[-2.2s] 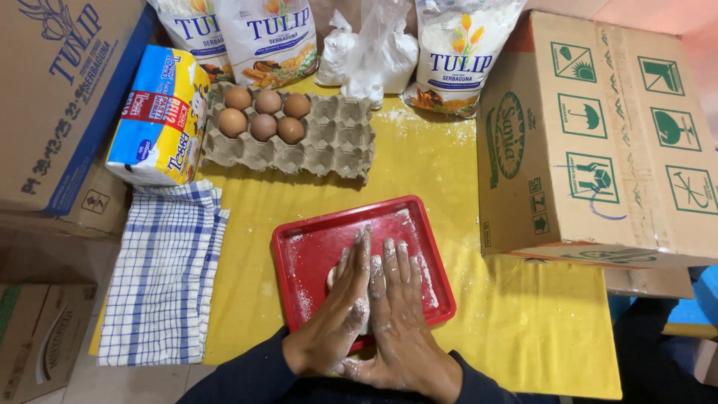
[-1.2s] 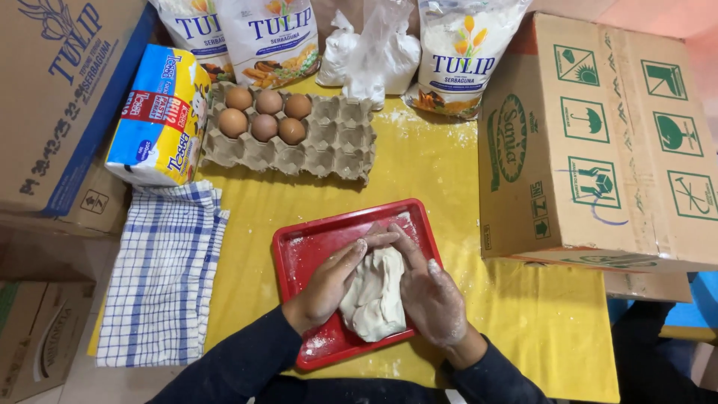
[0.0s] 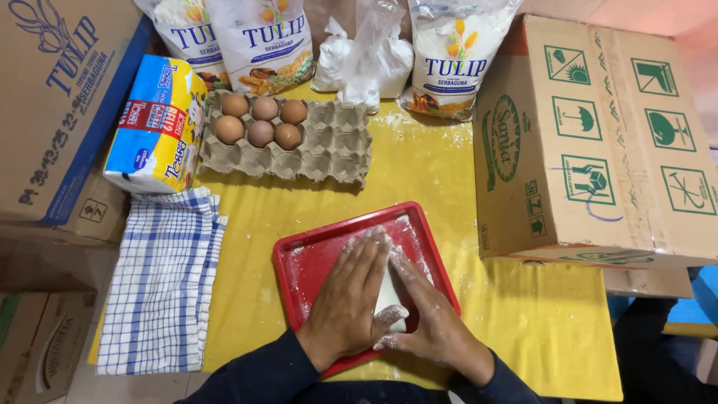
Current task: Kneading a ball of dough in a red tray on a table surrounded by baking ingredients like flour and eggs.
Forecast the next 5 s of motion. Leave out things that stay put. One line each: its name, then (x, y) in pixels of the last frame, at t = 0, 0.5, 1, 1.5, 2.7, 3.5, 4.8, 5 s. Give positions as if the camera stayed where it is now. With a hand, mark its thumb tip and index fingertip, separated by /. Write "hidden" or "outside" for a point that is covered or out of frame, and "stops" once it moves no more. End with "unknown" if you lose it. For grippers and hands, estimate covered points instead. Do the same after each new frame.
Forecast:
white dough ball: (383, 294) (374, 294) (379, 292) (378, 280) (407, 254) (649, 303) (383, 282) (385, 283)
red plastic tray: (366, 287) (367, 290) (368, 290) (369, 286) (363, 315) (388, 294) stops
left hand: (403, 315)/(388, 243) (345, 277)/(351, 238) (392, 342)/(367, 249) (391, 302)/(370, 239) (373, 301)/(368, 227) (268, 261)/(293, 230) (363, 255)/(385, 230) (381, 293)/(383, 247)
right hand: (381, 344)/(397, 260) (387, 326)/(400, 239) (393, 295)/(385, 262) (368, 330)/(385, 249) (400, 273)/(410, 223) (557, 301)/(527, 233) (446, 277)/(398, 228) (406, 319)/(399, 243)

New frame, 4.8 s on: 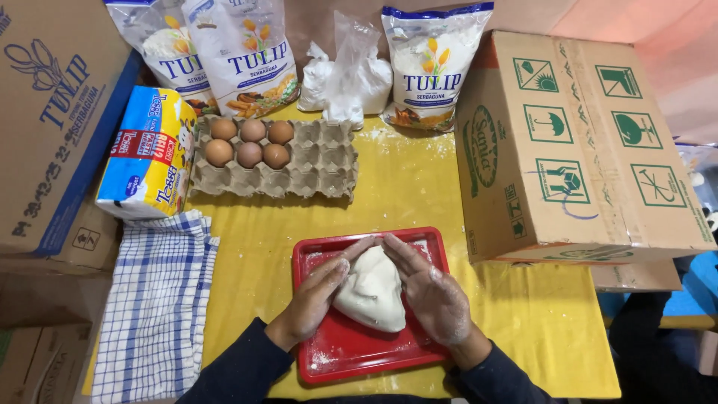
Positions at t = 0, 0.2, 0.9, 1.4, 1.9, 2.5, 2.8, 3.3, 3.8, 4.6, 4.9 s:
white dough ball: (371, 291) (372, 291) (367, 294) (369, 298) (358, 296) (366, 300) (369, 296) (362, 285) (402, 254) (367, 286) (374, 289)
left hand: (350, 266)/(371, 240) (369, 301)/(369, 257) (320, 293)/(349, 277) (358, 275)/(359, 246) (354, 258)/(368, 278) (367, 305)/(359, 260) (352, 346)/(370, 273) (356, 319)/(365, 237) (348, 295)/(336, 249) (318, 277)/(334, 243) (356, 275)/(363, 240)
right hand: (428, 282)/(383, 237) (393, 325)/(383, 252) (435, 275)/(405, 246) (399, 316)/(386, 260) (377, 329)/(377, 262) (363, 353)/(372, 268) (380, 341)/(373, 253) (359, 332)/(356, 276) (407, 267)/(409, 225) (403, 343)/(399, 275) (392, 342)/(413, 263)

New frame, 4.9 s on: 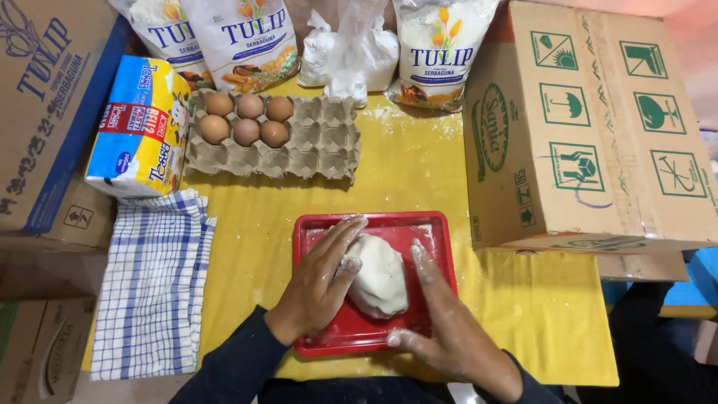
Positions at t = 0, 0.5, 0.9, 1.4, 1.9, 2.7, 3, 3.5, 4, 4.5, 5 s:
white dough ball: (375, 276) (372, 273) (368, 277) (377, 264) (390, 258) (464, 223) (427, 243) (374, 273) (372, 271) (370, 267) (370, 275)
left hand: (357, 262)/(365, 226) (369, 266)/(372, 220) (344, 248)/(357, 225) (368, 335)/(363, 239) (369, 283)/(374, 232) (320, 257)/(332, 233) (297, 245)/(310, 219) (350, 263)/(355, 228) (366, 260)/(373, 218) (370, 327)/(374, 280) (365, 307)/(369, 287)
right hand: (392, 330)/(416, 250) (388, 295)/(389, 242) (381, 322)/(394, 240) (369, 307)/(382, 224) (384, 313)/(410, 223) (501, 233)/(485, 195) unknown

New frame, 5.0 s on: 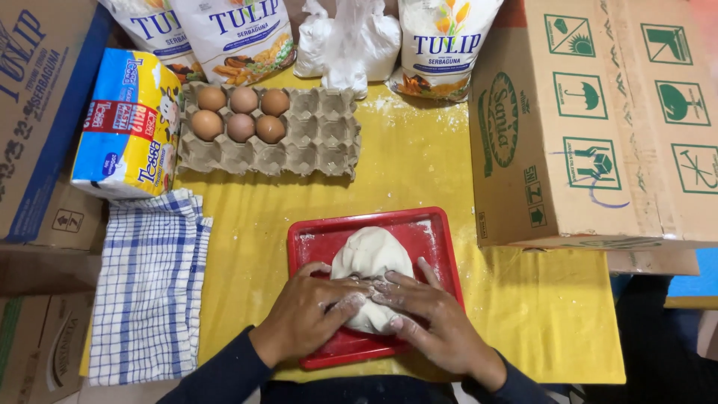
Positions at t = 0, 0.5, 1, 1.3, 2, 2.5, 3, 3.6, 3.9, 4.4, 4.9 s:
white dough ball: (371, 278) (370, 283) (370, 286) (370, 284) (370, 285) (373, 277) (382, 264) (378, 285) (381, 286) (379, 290) (372, 300)
left hand: (366, 313)/(370, 291) (355, 350)/(357, 294) (338, 338)/(337, 293) (380, 361)/(374, 307) (353, 348)/(364, 258) (365, 313)/(368, 241) (380, 285)/(351, 230) (386, 329)/(369, 244) (381, 318)/(370, 246) (357, 278)/(355, 233) (365, 285)/(378, 237)
right hand: (391, 322)/(374, 290) (390, 343)/(392, 294) (402, 335)/(400, 299) (371, 360)/(378, 307) (374, 347)/(392, 257) (375, 348)/(394, 250) (383, 302)/(391, 229) (369, 337)/(393, 246) (371, 331)/(380, 251) (395, 317)/(414, 243) (380, 326)/(380, 253)

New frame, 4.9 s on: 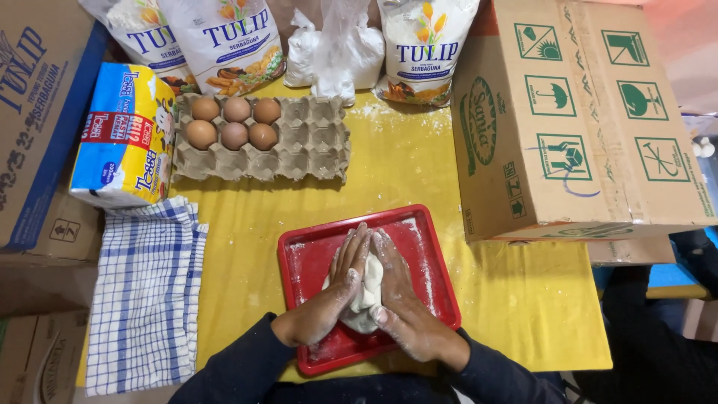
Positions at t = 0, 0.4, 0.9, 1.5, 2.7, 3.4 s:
white dough ball: (366, 291) (363, 285) (363, 293) (367, 298) (369, 303) (374, 315)
left hand: (359, 276)/(369, 233) (364, 336)/(341, 244) (348, 310)/(354, 263) (356, 329)/(364, 301) (352, 346)/(350, 259) (351, 322)/(367, 284)
right hand: (374, 313)/(371, 246) (375, 320)/(379, 245) (382, 319)/(380, 254) (374, 335)/(365, 309) (380, 342)/(390, 256) (401, 342)/(396, 256)

